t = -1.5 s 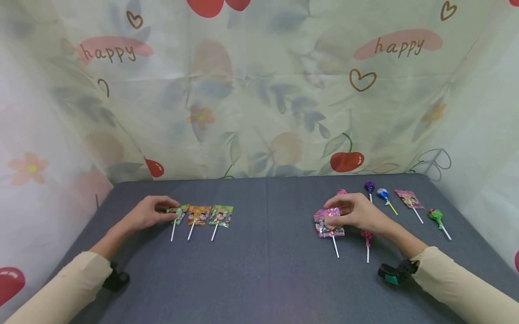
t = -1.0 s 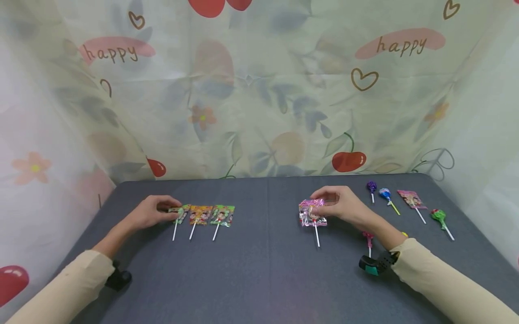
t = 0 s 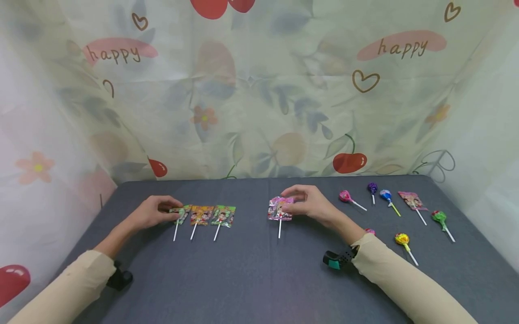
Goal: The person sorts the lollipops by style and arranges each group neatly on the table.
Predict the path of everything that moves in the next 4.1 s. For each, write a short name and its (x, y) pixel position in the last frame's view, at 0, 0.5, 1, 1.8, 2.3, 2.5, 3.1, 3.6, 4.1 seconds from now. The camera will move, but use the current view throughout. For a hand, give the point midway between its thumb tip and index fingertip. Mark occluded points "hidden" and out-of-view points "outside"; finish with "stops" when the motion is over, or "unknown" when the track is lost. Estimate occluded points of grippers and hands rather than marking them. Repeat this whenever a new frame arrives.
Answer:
flat lollipop in purple-pink packet: (281, 211) (261, 213) (252, 214) (246, 216) stops
right hand: (281, 202) (263, 204) (254, 204) (247, 207) (248, 208) (248, 208) (248, 208) (264, 201) (304, 192)

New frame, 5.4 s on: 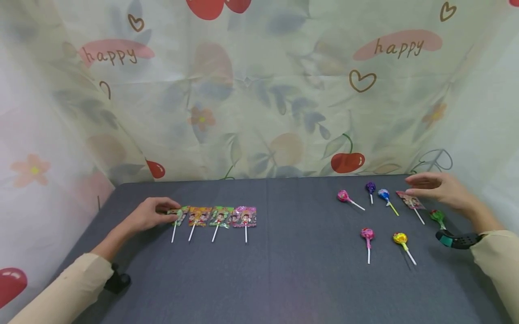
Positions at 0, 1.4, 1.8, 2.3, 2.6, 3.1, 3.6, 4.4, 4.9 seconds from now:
flat lollipop in pink packet: (410, 202) (412, 200) (413, 198) (418, 195) (422, 189) (404, 185) (370, 193) (323, 203) (300, 210)
right hand: (402, 187) (401, 196) (401, 193) (407, 189) (411, 183) (397, 180) (367, 185) (321, 195) (298, 202)

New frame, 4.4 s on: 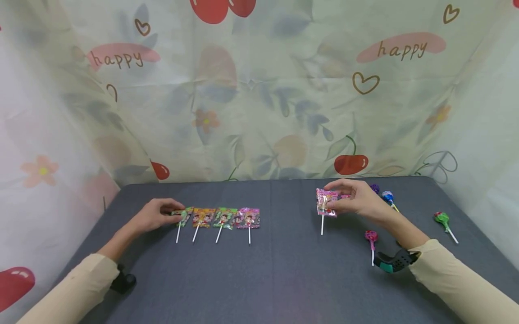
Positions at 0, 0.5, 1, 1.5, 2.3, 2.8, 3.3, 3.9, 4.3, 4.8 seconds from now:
flat lollipop in pink packet: (327, 204) (304, 211) (286, 217) (277, 215) (272, 220) stops
right hand: (324, 197) (301, 204) (283, 208) (275, 207) (270, 211) (271, 209) (272, 210) (286, 200) (321, 185) (337, 192)

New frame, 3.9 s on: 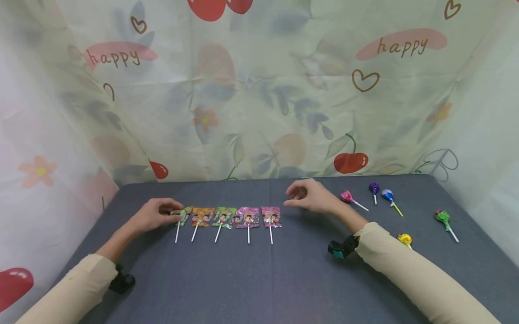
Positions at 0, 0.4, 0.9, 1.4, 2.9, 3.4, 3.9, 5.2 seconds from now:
round pink lollipop: (349, 198) (349, 198) (346, 196) (347, 197) (293, 195) (255, 207) (214, 230) (167, 274)
right hand: (286, 199) (321, 184) (337, 190) (337, 195) (289, 194) (253, 203) (213, 225) (168, 268)

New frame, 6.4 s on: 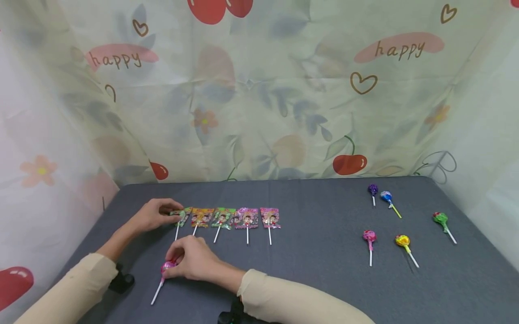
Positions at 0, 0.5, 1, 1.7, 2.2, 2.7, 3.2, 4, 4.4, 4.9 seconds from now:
round pink lollipop: (370, 238) (370, 238) (370, 238) (370, 238) (370, 238) (370, 238) (370, 238) (369, 237) (364, 234) (347, 227)
right hand: (167, 265) (169, 264) (179, 257) (248, 227) (295, 215) (336, 210) (358, 222) (363, 232) (358, 229) (343, 222)

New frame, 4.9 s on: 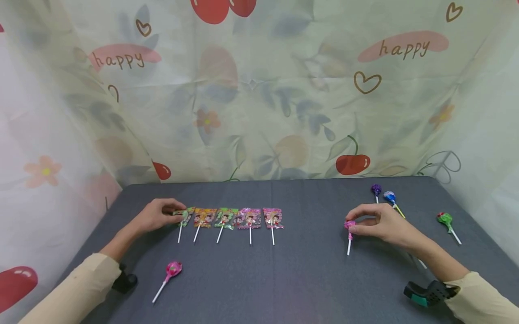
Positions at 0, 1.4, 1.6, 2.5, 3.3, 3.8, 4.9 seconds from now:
round pink lollipop: (350, 228) (268, 234) (250, 239) (211, 260) (197, 270) stops
right hand: (346, 223) (266, 230) (249, 236) (211, 253) (197, 264) stops

